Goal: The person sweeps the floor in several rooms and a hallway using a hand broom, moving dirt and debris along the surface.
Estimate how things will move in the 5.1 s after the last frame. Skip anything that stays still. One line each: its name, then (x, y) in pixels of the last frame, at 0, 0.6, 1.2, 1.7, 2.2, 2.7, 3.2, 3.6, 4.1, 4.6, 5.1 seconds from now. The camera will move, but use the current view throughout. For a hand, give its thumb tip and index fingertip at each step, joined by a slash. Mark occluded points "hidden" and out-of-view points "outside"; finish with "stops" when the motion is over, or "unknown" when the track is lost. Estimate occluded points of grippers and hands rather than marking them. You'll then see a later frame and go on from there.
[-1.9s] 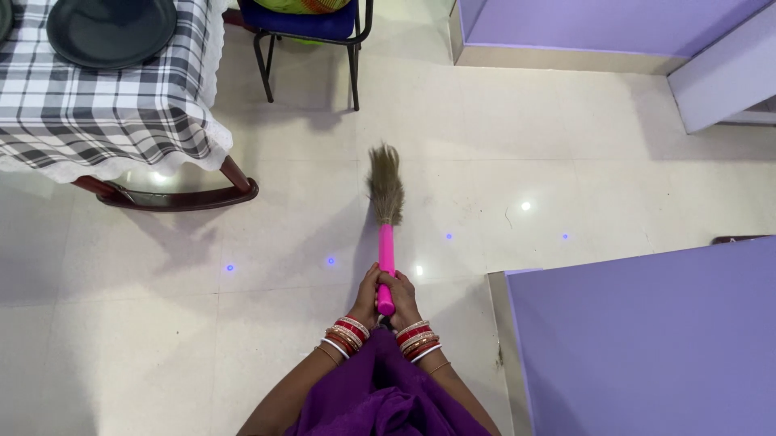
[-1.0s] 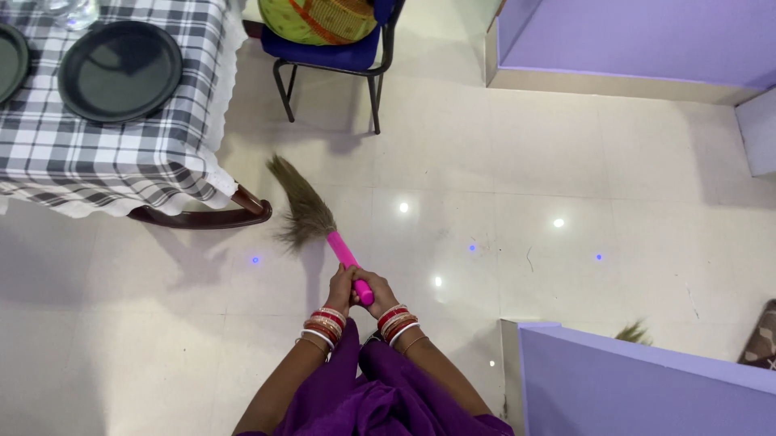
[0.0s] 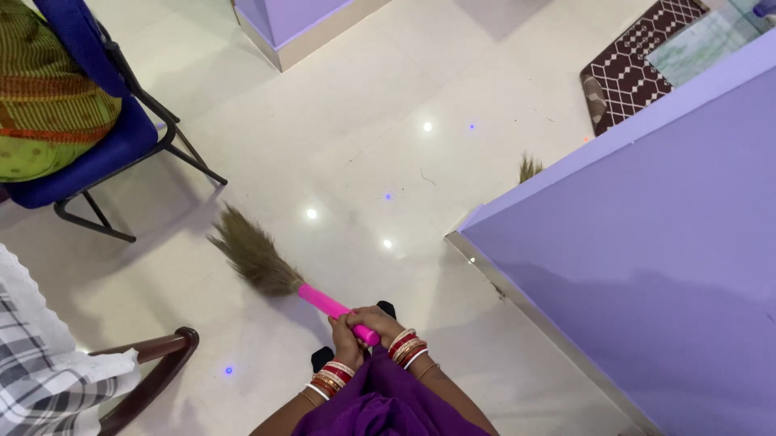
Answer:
grass broom with pink handle: (301, 289) (329, 259) (236, 334) (357, 235) (376, 240) (429, 250) (460, 190) (458, 263) (513, 210) (398, 202) (298, 252)
left hand: (344, 314)/(341, 311) (348, 317)/(349, 304) (278, 337)/(281, 337) (381, 267)/(383, 267) (424, 284)/(413, 278) (458, 283)/(468, 292) (485, 250)/(480, 238) (489, 288)/(507, 298) (517, 258)/(510, 251) (438, 268)/(411, 256) (340, 259)/(352, 264)
right hand: (348, 317)/(344, 319) (347, 331)/(346, 323) (284, 345)/(281, 350) (385, 273)/(379, 274) (433, 290)/(424, 286) (475, 288)/(466, 289) (486, 261)/(480, 248) (495, 299)/(488, 297) (516, 265)/(514, 257) (436, 278)/(428, 268) (348, 268)/(346, 270)

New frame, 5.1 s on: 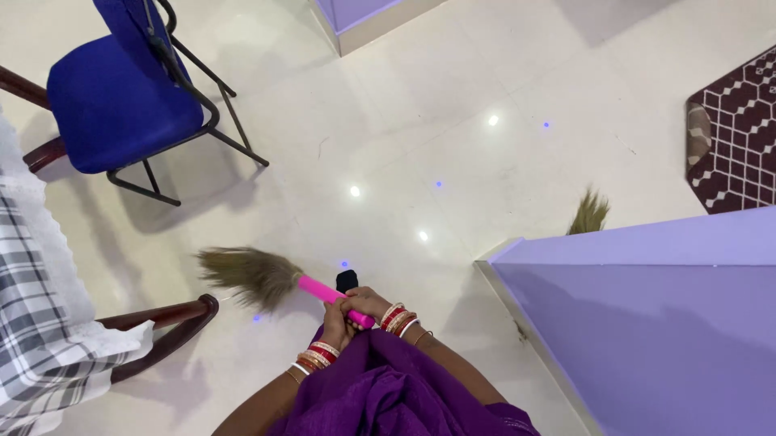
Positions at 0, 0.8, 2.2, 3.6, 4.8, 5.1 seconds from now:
grass broom with pink handle: (299, 280) (389, 149) (342, 124) (433, 83) (477, 59) (515, 51)
left hand: (342, 294)/(353, 299) (386, 231)/(379, 212) (363, 181)/(352, 176) (445, 137)/(441, 135) (450, 92)/(448, 99) (458, 82)/(462, 85)
right hand: (344, 309)/(343, 309) (378, 238)/(397, 220) (361, 182)/(368, 174) (443, 136)/(447, 138) (444, 77)/(455, 98) (448, 71)/(466, 92)

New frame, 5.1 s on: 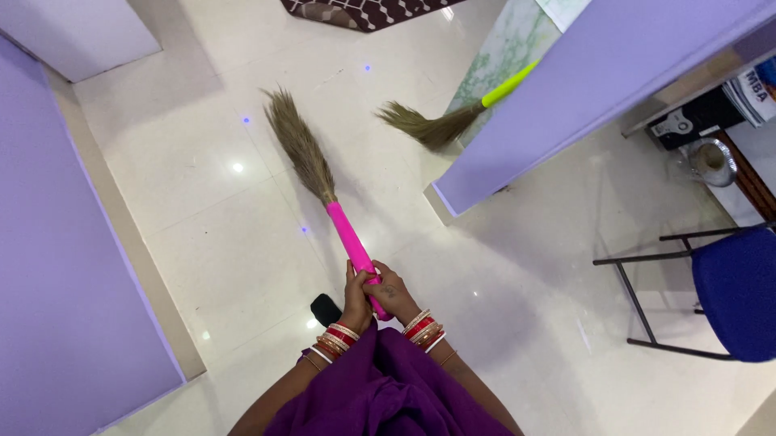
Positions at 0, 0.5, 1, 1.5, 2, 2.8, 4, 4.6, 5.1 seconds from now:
grass broom with pink handle: (332, 206) (437, 280) (531, 362) (566, 377) (572, 300) (584, 232) (416, 304) (292, 208) (312, 280)
left hand: (366, 270)/(349, 258) (436, 334)/(437, 314) (533, 399)/(540, 400) (566, 383)/(558, 391) (570, 319)/(561, 328) (587, 260)/(591, 270) (409, 342)/(412, 340) (279, 286)/(275, 268) (277, 310)/(294, 307)
right hand: (364, 285)/(372, 260) (443, 346)/(431, 351) (552, 420)/(531, 414) (562, 383)/(550, 381) (567, 324)/(554, 323) (567, 270)/(561, 275) (405, 342)/(398, 347) (279, 290)/(294, 276) (279, 316)/(272, 318)

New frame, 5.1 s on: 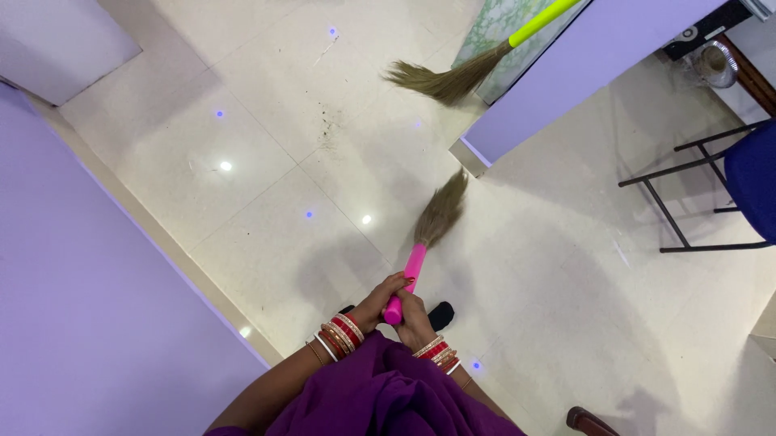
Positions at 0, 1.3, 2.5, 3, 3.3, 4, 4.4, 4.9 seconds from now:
grass broom with pink handle: (421, 246) (323, 293) (373, 217) (338, 92) (434, 81) (367, 67) outside outside
left hand: (406, 280)/(407, 275) (314, 288)/(317, 303) (364, 229)/(363, 246) (375, 149)/(358, 145) (408, 118)/(410, 122) (389, 86)/(385, 105) outside outside
right hand: (397, 287)/(389, 291) (302, 294)/(287, 305) (356, 233)/(341, 238) (373, 159)/(363, 166) (403, 126)/(389, 136) (385, 97)/(378, 110) outside/(334, 4) outside

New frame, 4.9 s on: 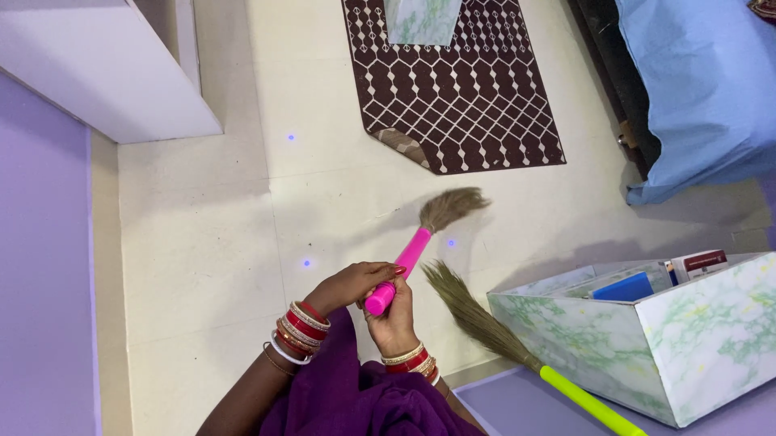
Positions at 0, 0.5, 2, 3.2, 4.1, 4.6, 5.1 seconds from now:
grass broom with pink handle: (423, 234) (356, 221) (302, 314) (329, 76) (329, 234) (330, 103) (349, 156)
left hand: (394, 268)/(402, 272) (367, 250)/(362, 252) (366, 266)/(360, 288) (383, 94)/(367, 100) (371, 203)/(363, 221) (368, 112)/(362, 114) (425, 125)/(404, 146)
right hand: (391, 274)/(382, 274) (365, 245)/(353, 251) (370, 261)/(374, 263) (387, 107)/(379, 106) (376, 207)/(374, 216) (379, 119)/(373, 123) (430, 130)/(409, 137)

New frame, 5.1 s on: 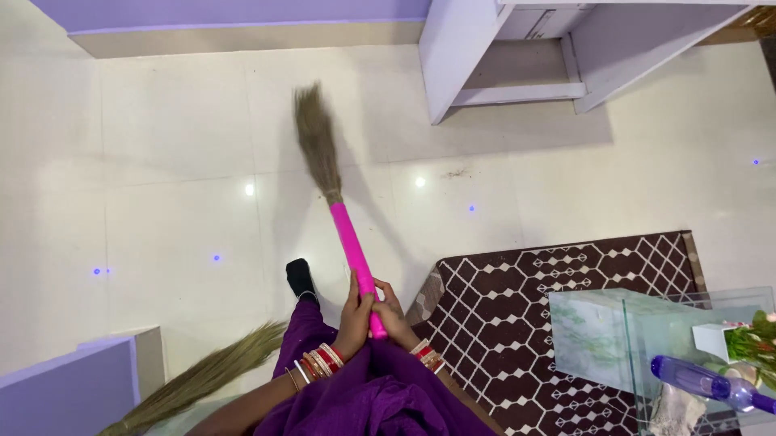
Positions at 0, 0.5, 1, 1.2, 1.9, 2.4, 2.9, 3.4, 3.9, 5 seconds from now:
grass broom with pink handle: (337, 206) (340, 234) (429, 208) (364, 217) (387, 270) (403, 249) (301, 357) (428, 330) (330, 287) (385, 120)
left hand: (369, 293)/(352, 270) (373, 275)/(365, 271) (429, 286)/(422, 265) (397, 296)/(379, 274) (434, 322)/(430, 319) (417, 338)/(404, 306) (363, 390)/(366, 388) (439, 385)/(443, 381) (372, 365)/(355, 333) (386, 177)/(380, 169)
right hand: (373, 304)/(370, 280) (370, 285)/(364, 283) (428, 296)/(434, 269) (398, 307)/(396, 281) (427, 328)/(420, 327) (415, 346)/(419, 326) (361, 393)/(356, 395) (430, 394)/(430, 381) (374, 373)/(371, 351) (387, 189)/(393, 186)

